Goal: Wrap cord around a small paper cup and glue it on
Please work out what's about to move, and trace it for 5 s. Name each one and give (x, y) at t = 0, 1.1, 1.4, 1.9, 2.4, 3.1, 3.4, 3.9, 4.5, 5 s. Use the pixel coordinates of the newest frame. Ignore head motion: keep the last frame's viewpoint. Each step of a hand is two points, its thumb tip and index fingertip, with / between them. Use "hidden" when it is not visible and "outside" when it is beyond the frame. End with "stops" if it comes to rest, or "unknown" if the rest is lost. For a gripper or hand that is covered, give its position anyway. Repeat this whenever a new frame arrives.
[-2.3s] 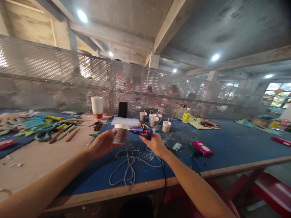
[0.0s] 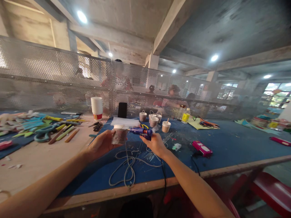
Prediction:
small cord-wrapped paper cup: (120, 134) (119, 134) (119, 134) (119, 134) (119, 134) (118, 135) (122, 141) (123, 145) (122, 140) (122, 139)
blue hot glue gun: (142, 131) (142, 131) (142, 131) (142, 131) (145, 127) (142, 142) (140, 144) (140, 144) hidden hidden
left hand: (116, 133)/(123, 130) (115, 133)/(122, 130) (115, 132)/(123, 131) (116, 132)/(123, 130) (115, 132)/(122, 130) (117, 132)/(124, 130) (121, 138)/(128, 138) (123, 143)/(130, 142) (123, 138)/(128, 136) (123, 137)/(128, 135)
right hand: (140, 137)/(141, 138) (141, 137)/(141, 138) (141, 137)/(141, 138) (141, 137)/(141, 140) (145, 131)/(146, 133) (144, 139)/(150, 141) (136, 130)/(130, 127) (134, 133)/(132, 136) (132, 134)/(132, 135) (132, 134)/(132, 136)

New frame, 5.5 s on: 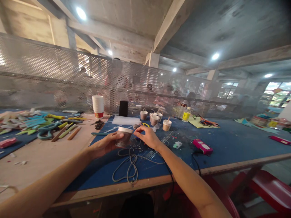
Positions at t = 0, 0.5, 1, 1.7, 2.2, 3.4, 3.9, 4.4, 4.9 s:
small cord-wrapped paper cup: (124, 137) (125, 137) (124, 138) (125, 138) (126, 137) (124, 136) (128, 142) (129, 147) (129, 147)
left hand: (125, 135)/(129, 134) (125, 135)/(130, 135) (125, 136)/(130, 135) (126, 136)/(131, 135) (128, 137)/(133, 135) (125, 135)/(131, 133) (128, 140)/(134, 138) (128, 148)/(136, 139) (126, 150)/(135, 136)

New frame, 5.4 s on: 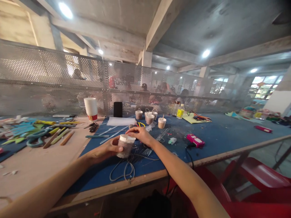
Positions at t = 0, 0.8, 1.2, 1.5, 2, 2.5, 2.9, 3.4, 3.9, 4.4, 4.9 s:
small cord-wrapped paper cup: (126, 146) (126, 147) (127, 146) (124, 141) (121, 136) stops
blue hot glue gun: (139, 139) (139, 139) (139, 139) (139, 139) (140, 140) (143, 122) (134, 122) (134, 130) (132, 133) stops
left hand: (123, 149)/(131, 138) (124, 151)/(132, 139) (124, 150)/(132, 141) (123, 143)/(128, 137) (120, 136)/(125, 132) (119, 134)/(125, 131) (119, 133)/(125, 130) (119, 134)/(124, 131) (121, 136)/(124, 134) stops
right hand: (127, 135)/(126, 134) (126, 133)/(126, 132) (128, 131)/(127, 130) (140, 127)/(141, 126) (142, 141)/(150, 144) (149, 125)/(149, 127) (138, 127)/(137, 126) (135, 135)/(135, 136) (133, 138)/(135, 137) stops

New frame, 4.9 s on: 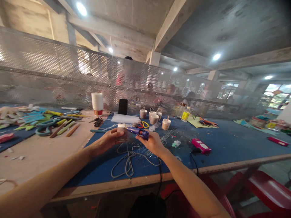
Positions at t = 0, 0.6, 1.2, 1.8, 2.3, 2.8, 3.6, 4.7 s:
blue hot glue gun: (140, 132) (140, 132) (141, 131) (141, 131) (142, 130) (142, 130) (142, 130) (144, 137)
right hand: (137, 137)/(140, 136) (137, 137)/(140, 136) (138, 136)/(140, 135) (139, 135)/(141, 135) (139, 135)/(142, 135) (140, 135)/(141, 134) (140, 135)/(141, 135) (146, 134)/(152, 139)

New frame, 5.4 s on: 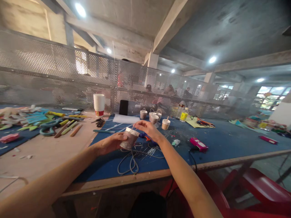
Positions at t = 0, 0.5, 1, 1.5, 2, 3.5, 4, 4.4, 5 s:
small cord-wrapped paper cup: (129, 139) (128, 133) (127, 132) (127, 132) (127, 132) (128, 134) (127, 134) (126, 133) (126, 131)
left hand: (128, 137)/(136, 136) (127, 131)/(134, 129) (127, 131)/(132, 129) (126, 130)/(132, 129) (125, 131)/(131, 129) (129, 133)/(134, 131) (131, 135)/(134, 132) (127, 132)/(132, 129) (124, 131)/(130, 129)
right hand: (136, 126)/(135, 128) (139, 127)/(139, 129) (139, 129)/(140, 130) (139, 129)/(140, 130) (138, 130)/(139, 131) (134, 129)/(136, 132) (134, 130)/(136, 132) (134, 131)/(136, 130) (132, 136)/(132, 137)

